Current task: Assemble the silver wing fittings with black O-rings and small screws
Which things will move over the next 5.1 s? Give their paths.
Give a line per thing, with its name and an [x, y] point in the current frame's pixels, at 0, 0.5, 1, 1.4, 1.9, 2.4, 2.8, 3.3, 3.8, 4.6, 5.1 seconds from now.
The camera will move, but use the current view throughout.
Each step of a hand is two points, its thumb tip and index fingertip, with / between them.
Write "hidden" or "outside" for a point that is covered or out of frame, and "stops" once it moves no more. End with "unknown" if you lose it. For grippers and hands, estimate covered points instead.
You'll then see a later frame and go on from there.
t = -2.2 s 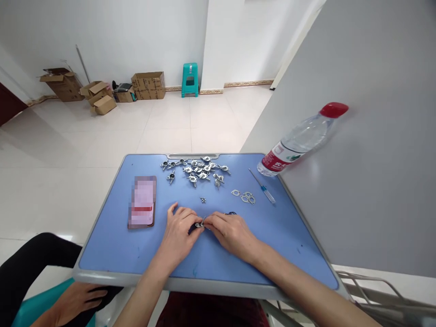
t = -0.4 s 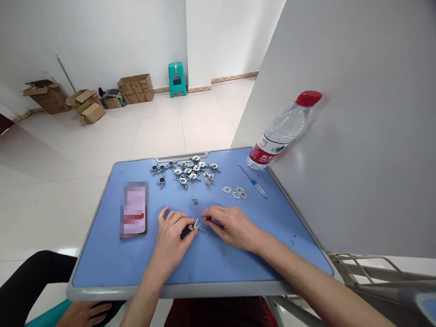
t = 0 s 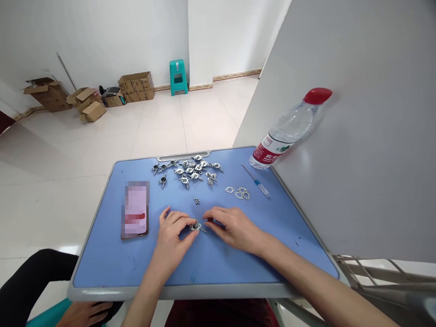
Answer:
oval silver cover plate: [195, 227] [195, 222] [196, 222] [196, 221] [200, 212] [204, 201] stops
black rubber O-ring: hidden hidden hidden hidden hidden hidden hidden hidden hidden [228, 212] [200, 218]
left hand: [194, 228]/[197, 225] [193, 226]/[195, 225] [194, 226]/[196, 225] [194, 225]/[196, 225] [193, 226]/[197, 216] [191, 230]/[195, 225] [190, 231]/[195, 227] stops
right hand: [207, 222]/[204, 221] [209, 219]/[205, 221] [205, 224]/[195, 220] [206, 224]/[198, 225] [208, 213]/[207, 216] [217, 208]/[212, 212] [216, 211]/[205, 212] [236, 204]/[231, 208] [231, 210]/[226, 207] [233, 211]/[233, 217] [206, 217]/[205, 221]

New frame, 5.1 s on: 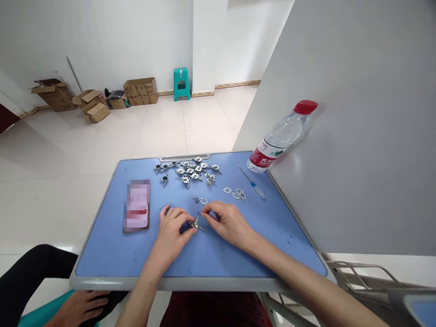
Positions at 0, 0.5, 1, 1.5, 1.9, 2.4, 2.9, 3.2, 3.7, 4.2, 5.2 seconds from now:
black rubber O-ring: [199, 214] [193, 221] stops
right hand: [205, 214]/[203, 218] [204, 224]/[199, 227] [210, 227]/[206, 230] [209, 228]/[202, 228] [209, 228]/[201, 229] [213, 222]/[204, 221] [212, 224]/[210, 229] [214, 204]/[209, 201] [209, 201]/[210, 205] [218, 195]/[217, 199] [208, 201]/[208, 205]

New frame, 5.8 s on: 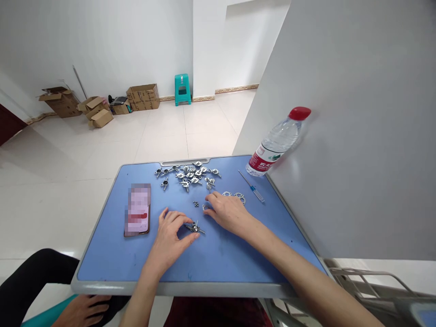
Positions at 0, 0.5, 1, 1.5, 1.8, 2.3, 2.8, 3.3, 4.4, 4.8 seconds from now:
oval silver cover plate: [204, 207] [207, 209] [196, 220] [192, 219] [185, 216] [188, 222] [188, 222] [189, 223] [186, 220] [192, 224]
left hand: [195, 232]/[193, 226] [186, 220]/[185, 218] [189, 221]/[192, 223] [189, 221]/[192, 225] [181, 217]/[187, 219] [187, 222]/[193, 226] [187, 222]/[191, 228] [186, 222]/[193, 221] [184, 221]/[192, 214] [186, 224]/[200, 221]
right hand: [207, 210]/[209, 204] [210, 211]/[210, 208] [199, 217]/[195, 224] [194, 220]/[193, 224] [204, 214]/[197, 217] [206, 221]/[204, 225] [204, 233]/[208, 239] [203, 225]/[202, 231] [207, 236]/[207, 243] [205, 231]/[203, 237]

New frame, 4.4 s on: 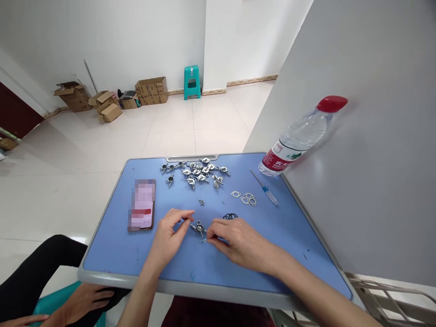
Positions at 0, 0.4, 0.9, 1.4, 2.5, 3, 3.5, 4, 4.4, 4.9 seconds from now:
oval silver cover plate: [190, 220] [197, 224] [199, 226] [201, 227] stops
left hand: [188, 220]/[196, 213] [190, 223]/[204, 221] [188, 231]/[203, 221] [198, 229]/[204, 224] [199, 229]/[204, 227] [200, 230]/[205, 228] stops
right hand: [211, 237]/[212, 244] [209, 232]/[207, 237] [207, 218]/[203, 219] [214, 230]/[213, 230] [213, 231]/[214, 236] [213, 231]/[214, 237] [213, 232]/[215, 238] [217, 229]/[217, 234] [227, 201]/[224, 202] [225, 201]/[221, 205]

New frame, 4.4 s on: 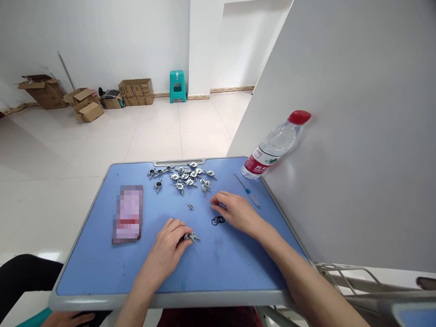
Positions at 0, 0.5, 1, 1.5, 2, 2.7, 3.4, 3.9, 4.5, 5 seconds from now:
small silver screw: [211, 205] [210, 205] [193, 233] [194, 232] hidden hidden hidden [193, 236] stops
left hand: [189, 237]/[195, 237] [189, 238]/[195, 237] [190, 238]/[196, 238] [190, 239]/[196, 238] [188, 238]/[191, 245] [189, 238]/[190, 246] [192, 241]/[196, 239] stops
right hand: [215, 205]/[213, 205] [214, 205]/[210, 209] [198, 231]/[194, 237] [200, 231]/[194, 234] [203, 239]/[181, 228] [201, 243]/[181, 231] [203, 233]/[196, 233] [198, 232]/[194, 237] stops

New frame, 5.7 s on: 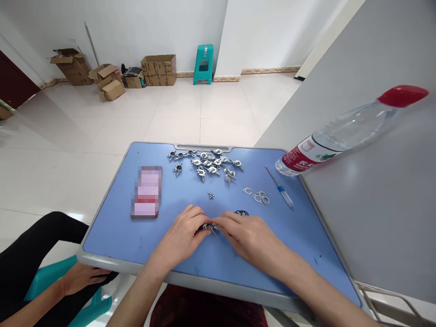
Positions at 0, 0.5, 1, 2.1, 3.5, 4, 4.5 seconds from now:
small gray screwdriver: hidden hidden [243, 211] [227, 215] [228, 219] [220, 221] [222, 219]
right hand: [226, 224]/[214, 228] [238, 200]/[229, 206] [236, 216]/[228, 209] [230, 209]/[224, 215] [222, 219]/[222, 221] [225, 220]/[215, 214] [224, 219]/[215, 216]

